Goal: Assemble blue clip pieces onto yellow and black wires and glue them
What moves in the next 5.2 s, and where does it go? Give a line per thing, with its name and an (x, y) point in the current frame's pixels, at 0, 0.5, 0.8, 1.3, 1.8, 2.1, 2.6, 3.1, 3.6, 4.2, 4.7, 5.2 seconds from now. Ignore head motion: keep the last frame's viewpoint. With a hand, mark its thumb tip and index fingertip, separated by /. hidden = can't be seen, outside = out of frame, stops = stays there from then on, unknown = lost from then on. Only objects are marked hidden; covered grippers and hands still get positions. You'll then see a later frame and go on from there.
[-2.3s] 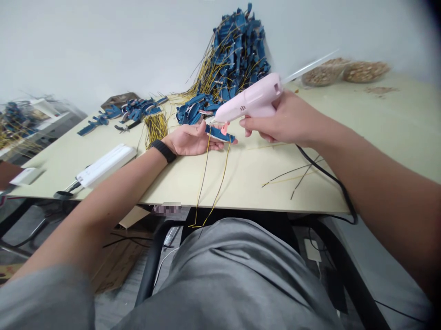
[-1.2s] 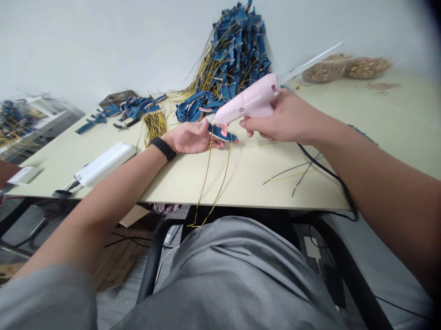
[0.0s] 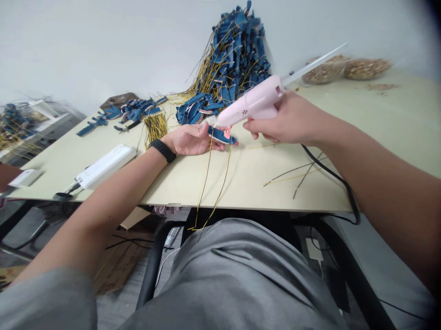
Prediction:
pink hot glue gun: (256, 100) (257, 101) (258, 100) (257, 100) (256, 99) (257, 99) (259, 100) (261, 102) (262, 101) (258, 106) (273, 95) (284, 104)
left hand: (215, 120)/(227, 135) (219, 118)/(228, 134) (216, 119)/(228, 136) (214, 120)/(227, 136) (216, 122)/(225, 134) (217, 122)/(226, 134) (214, 124)/(227, 136) (213, 123)/(230, 136) (213, 125)/(228, 137) (215, 130)/(225, 136) (216, 129)/(224, 135) (211, 132)/(223, 136)
right hand: (241, 132)/(255, 132) (241, 134)/(256, 132) (242, 133)/(256, 133) (239, 133)/(258, 132) (247, 132)/(258, 134) (248, 132)/(258, 133) (253, 131)/(259, 132) (254, 130)/(263, 133) (251, 131)/(258, 133) (247, 137)/(257, 134) (260, 129)/(288, 130) (271, 129)/(276, 136)

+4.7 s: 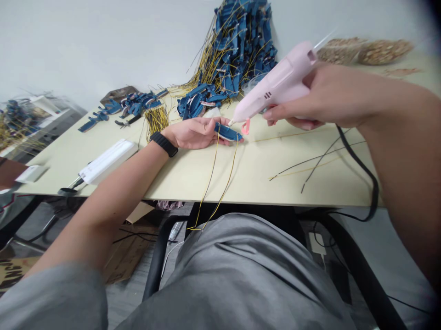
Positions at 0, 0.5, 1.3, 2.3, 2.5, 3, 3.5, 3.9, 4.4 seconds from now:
pink hot glue gun: (281, 82) (293, 93) (283, 100) (285, 100) (286, 100) (286, 100) stops
right hand: (266, 120)/(297, 121) (277, 121)/(282, 128) (272, 129)/(277, 131) (275, 131)/(282, 131) stops

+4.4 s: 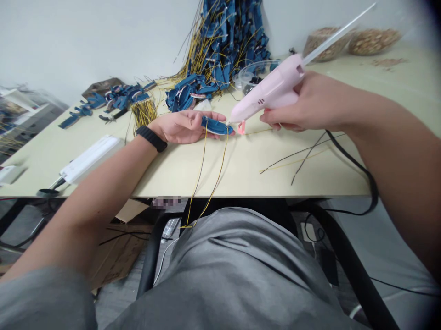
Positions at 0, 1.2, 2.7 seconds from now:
left hand: (206, 119)/(218, 126) (208, 123)/(219, 127) (217, 120)/(225, 123)
right hand: (265, 122)/(275, 124) (257, 124)/(272, 122) (250, 126)/(276, 123)

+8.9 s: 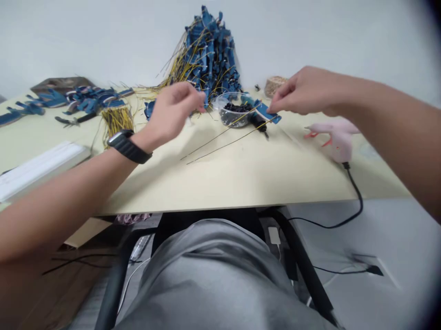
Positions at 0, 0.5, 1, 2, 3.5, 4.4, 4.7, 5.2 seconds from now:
blue clip with wires attached: (267, 113) (287, 137) (292, 142) stops
left hand: (217, 92)/(199, 108) (293, 150)/(279, 129) (300, 155)/(287, 135) (298, 156)/(289, 140) stops
right hand: (269, 111)/(273, 114) (293, 138)/(292, 142) (297, 143)/(299, 147) (303, 145)/(290, 141) (309, 150)/(304, 154) (297, 142)/(290, 142) stops

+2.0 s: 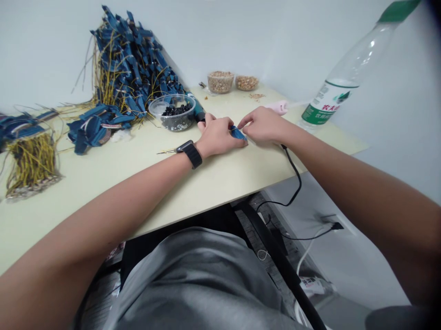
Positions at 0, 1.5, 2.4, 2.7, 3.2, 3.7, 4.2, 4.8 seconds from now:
left hand: (246, 146)/(236, 132) (246, 146)/(236, 131) (245, 146)/(235, 132) (245, 146)/(235, 132) (245, 145)/(235, 132) (249, 146)/(237, 132) (239, 136)/(232, 113) (76, 132)/(57, 137)
right hand: (248, 135)/(237, 133) (254, 138)/(250, 143) (243, 133)/(237, 134) (242, 133)/(237, 134) (244, 134)/(237, 135) (246, 127)/(243, 127) (238, 115)/(227, 109) (153, 137)/(142, 135)

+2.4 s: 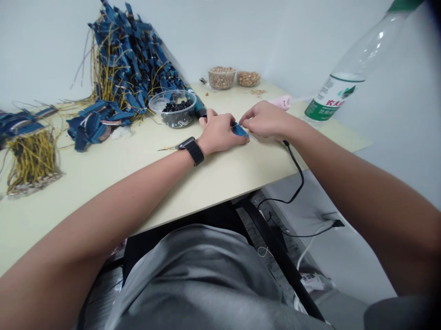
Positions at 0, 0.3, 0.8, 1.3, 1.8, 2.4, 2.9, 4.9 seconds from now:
blue clip piece: hidden hidden hidden hidden hidden hidden (98, 142) (135, 154)
left hand: (246, 143)/(236, 128) (246, 143)/(236, 129) (247, 142)/(237, 129) (251, 143)/(239, 128) (241, 132)/(234, 109) (76, 129)/(56, 134) (96, 145)/(100, 149) outside
right hand: (245, 130)/(239, 131) (243, 130)/(239, 130) (245, 131)/(239, 132) (248, 123)/(244, 123) (240, 112)/(229, 105) (154, 134)/(142, 132) (155, 141)/(144, 140) (154, 143)/(146, 145)

